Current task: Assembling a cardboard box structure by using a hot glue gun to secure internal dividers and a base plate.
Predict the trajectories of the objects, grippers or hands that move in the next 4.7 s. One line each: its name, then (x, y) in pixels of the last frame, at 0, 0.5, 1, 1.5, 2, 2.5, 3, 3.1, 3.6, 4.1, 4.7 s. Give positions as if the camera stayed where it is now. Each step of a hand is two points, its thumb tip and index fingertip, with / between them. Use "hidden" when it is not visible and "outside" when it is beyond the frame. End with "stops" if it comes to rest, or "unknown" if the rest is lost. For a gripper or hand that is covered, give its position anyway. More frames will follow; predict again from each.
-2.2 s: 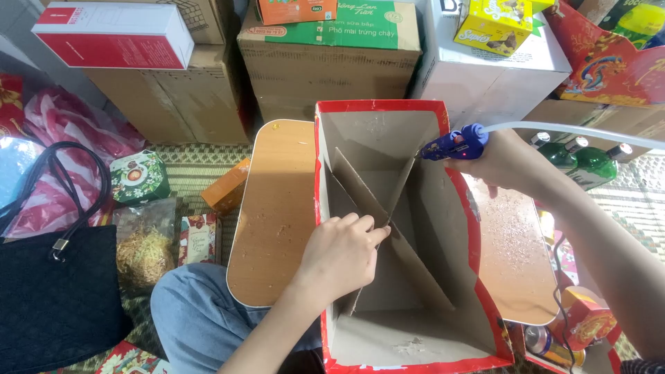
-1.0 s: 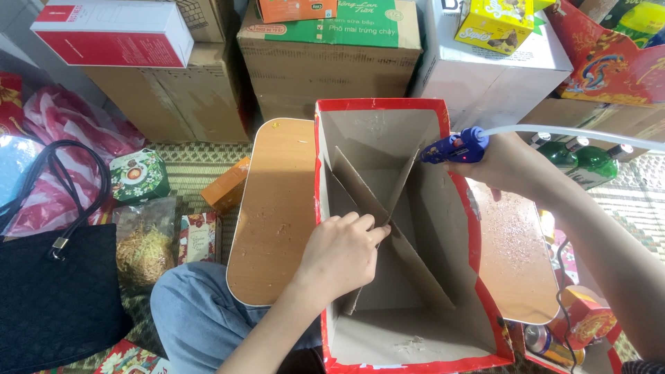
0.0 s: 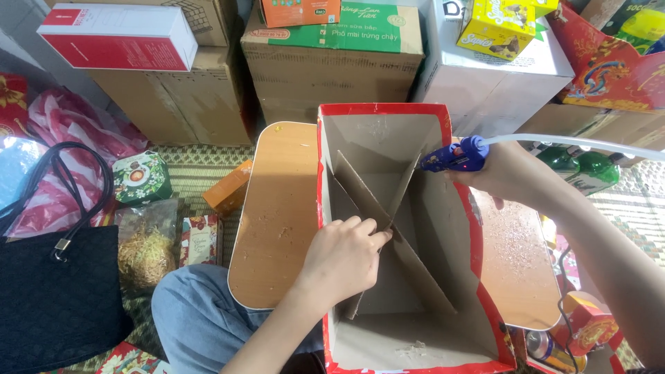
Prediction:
blue hot glue gun: (457, 156) (453, 160) (453, 162) (457, 162) (457, 162) (453, 167) (450, 171) (450, 171) (451, 170) (455, 167) (460, 182)
right hand: (451, 179)/(472, 183) (447, 183)/(473, 188) (447, 185)/(472, 188) (450, 186)/(476, 190) (450, 186)/(477, 190) (448, 188)/(479, 202) (445, 191)/(479, 209) (445, 191)/(477, 206) (446, 191)/(482, 208) (447, 196)/(479, 207) (448, 208)/(482, 214)

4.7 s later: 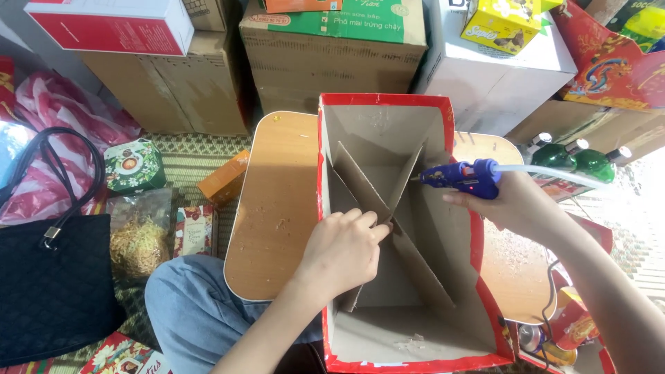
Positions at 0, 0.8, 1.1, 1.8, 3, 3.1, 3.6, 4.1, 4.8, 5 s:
blue hot glue gun: (462, 177) (457, 172) (458, 171) (457, 171) (455, 174) (454, 174) (452, 177) (452, 179) (447, 185) (456, 180)
right hand: (449, 202)/(483, 209) (446, 193)/(480, 196) (444, 193)/(481, 197) (446, 193)/(482, 198) (447, 195)/(483, 202) (445, 196)/(481, 199) (445, 198)/(480, 201) (444, 200)/(478, 203) (441, 206)/(489, 215) (449, 202)/(481, 203)

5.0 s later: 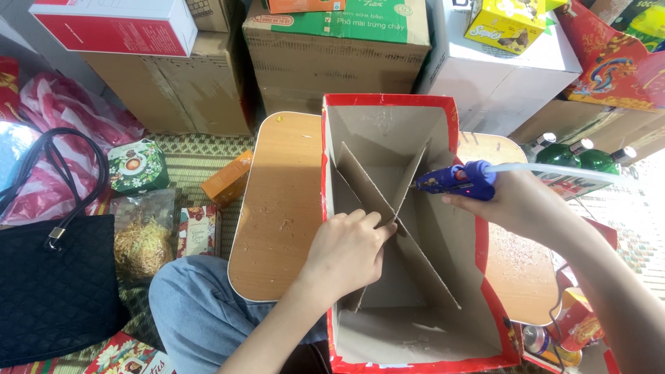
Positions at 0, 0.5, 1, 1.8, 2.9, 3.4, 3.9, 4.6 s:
blue hot glue gun: (459, 181) (452, 188) (453, 190) (453, 191) (450, 198) (452, 199) (448, 204) (446, 204)
right hand: (453, 203)/(484, 204) (445, 210)/(493, 220) (446, 212)/(495, 222) (445, 212)/(497, 224) (446, 219)/(490, 228) (447, 219)/(497, 231) (445, 226)/(483, 227) (442, 226)/(485, 230)

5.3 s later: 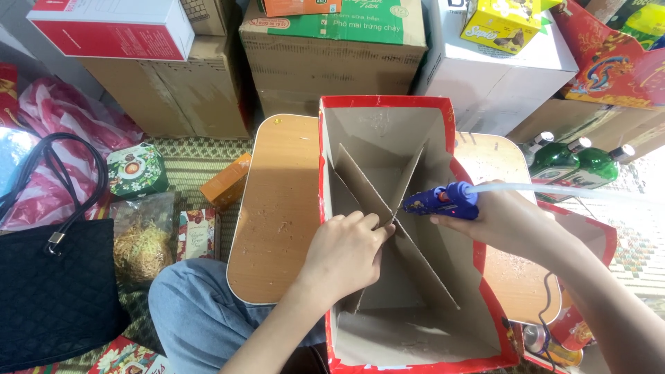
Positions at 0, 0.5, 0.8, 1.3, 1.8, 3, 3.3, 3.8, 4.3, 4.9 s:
blue hot glue gun: (445, 201) (447, 197) (448, 195) (450, 188) (454, 183) (654, 328) outside outside (645, 307) (543, 159)
red cardboard box with crossed dividers: (404, 232) (404, 232) (404, 232) (405, 232) (405, 232) (384, 237) (375, 231) (372, 171) (388, 238) (401, 245)
left hand: (374, 243)/(384, 228) (374, 243)/(384, 228) (374, 244)/(381, 230) (373, 243)/(381, 231) (374, 243)/(381, 231) (351, 109)/(359, 81) (317, 105)/(316, 105) (241, 210)/(248, 179) (299, 351)/(258, 287) (312, 279)/(304, 231)
right hand: (441, 223)/(490, 229) (442, 219)/(487, 226) (442, 218)/(490, 225) (445, 208)/(489, 218) (447, 205)/(490, 212) (632, 326)/(607, 350) (654, 339)/(631, 348) (632, 329)/(630, 287) (614, 305)/(620, 280) (518, 179)/(528, 180)

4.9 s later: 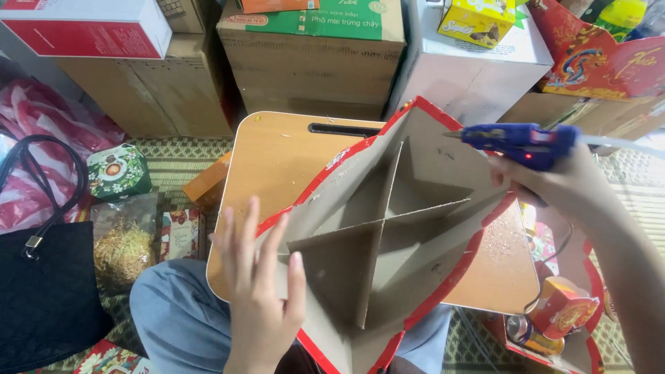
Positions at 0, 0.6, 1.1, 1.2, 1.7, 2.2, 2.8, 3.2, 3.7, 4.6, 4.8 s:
blue hot glue gun: (519, 143) (461, 129) (456, 126) stops
left hand: (296, 264)/(287, 218) (304, 262)/(310, 231) (306, 262)/(313, 233) (306, 262)/(313, 233) (309, 261)/(314, 234) (311, 261)/(315, 235) (311, 263)/(316, 236) (311, 262)/(316, 236) (312, 262)/(316, 241) stops
right hand: (496, 163)/(506, 164) (448, 150)/(460, 154) (443, 147)/(457, 150) (441, 148)/(458, 153) (441, 149)/(457, 152) (442, 149)/(460, 152) (441, 150)/(459, 153) (440, 150)/(459, 152) (440, 149)/(461, 152) stops

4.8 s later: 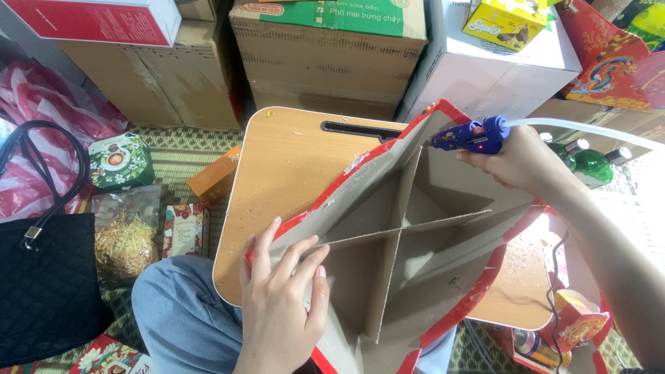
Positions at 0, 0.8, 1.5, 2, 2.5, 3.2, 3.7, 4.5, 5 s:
blue hot glue gun: (474, 136) (471, 141) (480, 136) (496, 200) (492, 242) (475, 143) stops
red cardboard box with crossed dividers: (400, 235) (400, 235) (401, 236) (389, 259) (389, 259) (393, 239) (396, 234) stops
left hand: (322, 278)/(326, 256) (323, 277)/(326, 256) (323, 280)/(327, 258) (512, 211)/(519, 174) (631, 259)/(587, 249) (283, 243)/(283, 212) (297, 234)/(300, 215) stops
right hand: (462, 159)/(485, 163) (460, 163)/(480, 167) (462, 158)/(484, 165) (474, 227)/(472, 225) (468, 271)/(505, 278) (460, 163)/(483, 176) (457, 163)/(477, 172) (464, 165)/(476, 170) (463, 165)/(478, 170)

